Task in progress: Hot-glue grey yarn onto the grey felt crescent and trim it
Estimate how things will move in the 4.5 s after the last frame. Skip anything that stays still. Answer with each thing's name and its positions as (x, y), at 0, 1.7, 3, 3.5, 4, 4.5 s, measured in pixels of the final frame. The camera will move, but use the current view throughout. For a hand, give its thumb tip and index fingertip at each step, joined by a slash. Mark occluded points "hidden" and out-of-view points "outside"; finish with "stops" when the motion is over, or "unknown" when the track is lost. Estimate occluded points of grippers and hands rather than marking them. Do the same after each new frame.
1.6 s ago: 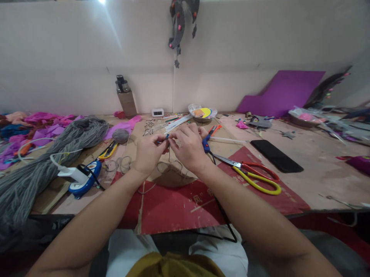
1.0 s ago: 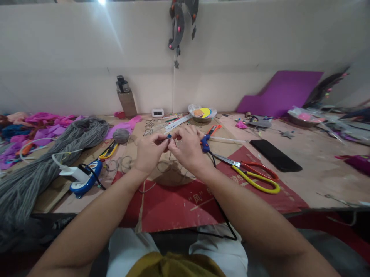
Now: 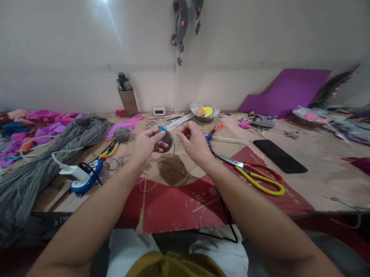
grey yarn-wrapped crescent with blue tips: (165, 140) (159, 140) (161, 149) (161, 149) (162, 140) (165, 136)
scissors with red and yellow handles: (248, 171) (266, 164) (197, 148) (198, 152) (239, 163) (250, 171)
loose grey yarn strand: (174, 154) (171, 164) (172, 167) (172, 167) (169, 169) (169, 169)
left hand: (167, 132)/(163, 133) (163, 132)/(163, 133) (169, 143)/(167, 143) (169, 142)/(167, 143) (165, 135)/(162, 136) (167, 135)/(164, 134)
right hand: (179, 132)/(182, 135) (266, 171)/(259, 151) (205, 151)/(195, 138) (205, 154)/(195, 142) (241, 165)/(235, 151) (247, 165)/(239, 159)

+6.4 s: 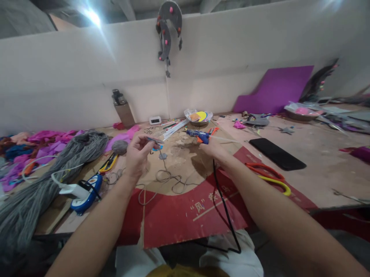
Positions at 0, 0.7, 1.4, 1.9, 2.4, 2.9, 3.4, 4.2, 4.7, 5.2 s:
grey yarn-wrapped crescent with blue tips: (155, 142) (153, 142) (146, 143) (146, 142) (146, 142) (152, 142) stops
blue hot glue gun: (197, 139) (189, 132) (188, 138) stops
left hand: (155, 141)/(153, 139) (152, 139)/(150, 141) (148, 142)/(143, 140) (148, 143)/(144, 141) (148, 142)/(144, 140) (152, 140)/(149, 141) stops

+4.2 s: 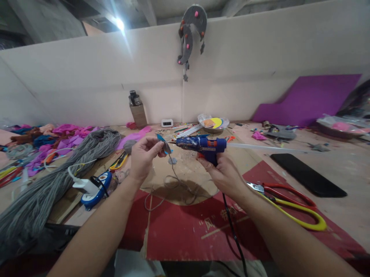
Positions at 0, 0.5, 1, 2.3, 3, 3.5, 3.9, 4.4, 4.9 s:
grey yarn-wrapped crescent with blue tips: (164, 145) (163, 145) (163, 145) (165, 145) (162, 145) (164, 145) (165, 145) (167, 147) (176, 154)
blue hot glue gun: (203, 144) (202, 146) (203, 146) (204, 144) (204, 146) (211, 152) (216, 157) stops
left hand: (164, 143)/(161, 143) (164, 146)/(161, 142) (164, 145)/(161, 143) (165, 145)/(162, 145) (163, 143)/(159, 142) (165, 140)/(161, 140) (166, 144)/(162, 141) (168, 143)/(163, 140) (175, 148)/(168, 142)
right hand: (199, 157)/(198, 157) (198, 160)/(198, 163) (198, 159)/(198, 163) (199, 157)/(199, 162) (198, 159)/(199, 161) (211, 153)/(216, 152) (169, 152)/(180, 145) (174, 147)/(174, 147) (175, 147)/(175, 150)

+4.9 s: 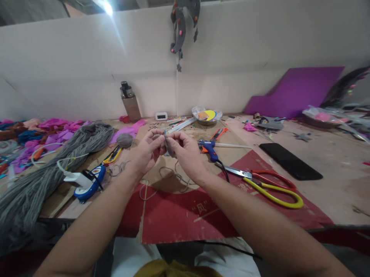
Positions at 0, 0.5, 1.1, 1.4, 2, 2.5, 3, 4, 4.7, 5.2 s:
grey yarn-wrapped crescent with blue tips: (168, 145) (167, 146) (164, 144) (164, 144) (163, 150) (161, 152) (159, 155) (146, 149) (144, 149) (148, 152)
left hand: (168, 138)/(160, 134) (169, 142)/(162, 133) (168, 142)/(162, 135) (168, 142)/(162, 135) (162, 140)/(162, 136) (161, 137)/(158, 137) (159, 136)/(154, 143) (141, 130)/(144, 132) (142, 132)/(142, 133) (148, 133)/(144, 136)
right hand: (167, 138)/(168, 141) (169, 136)/(170, 139) (171, 135)/(171, 138) (171, 135)/(171, 139) (167, 138)/(167, 141) (165, 142)/(164, 143) (163, 144)/(162, 146) (168, 151)/(162, 151) (171, 146)/(166, 147) (167, 147)/(167, 145)

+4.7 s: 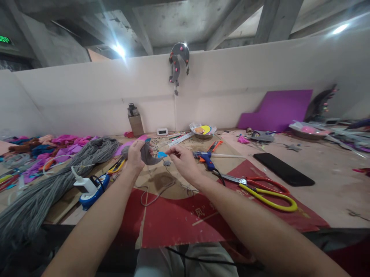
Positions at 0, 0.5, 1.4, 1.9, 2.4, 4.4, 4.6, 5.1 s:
grey yarn-wrapped crescent with blue tips: (148, 156) (151, 159) (163, 164) (162, 163) (163, 163) (152, 156) (155, 158) (157, 153)
left hand: (147, 141)/(146, 143) (151, 143)/(148, 146) (165, 148)/(163, 152) (164, 148)/(162, 151) (167, 149)/(164, 153) (147, 141)/(150, 140) (152, 142)/(155, 142) (160, 146)/(158, 147)
right hand: (171, 154)/(166, 154) (168, 155)/(168, 154) (169, 151)/(171, 154) (170, 150)/(170, 153) (172, 151)/(171, 155) (185, 141)/(186, 148) (176, 148)/(179, 152) (167, 152)/(170, 149)

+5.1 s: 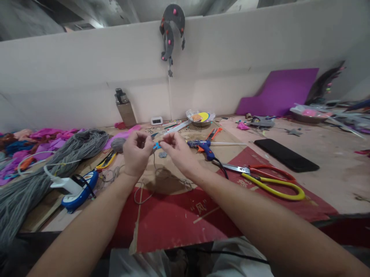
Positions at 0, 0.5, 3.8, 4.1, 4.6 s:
grey yarn-wrapped crescent with blue tips: (148, 145) (153, 154) (147, 153) stops
blue hot glue gun: (203, 146) (203, 146) (179, 128) (174, 135) (173, 136)
right hand: (160, 143)/(164, 140) (161, 142)/(163, 147) (179, 143)/(179, 134) (174, 148)/(172, 140) (173, 150)/(172, 141)

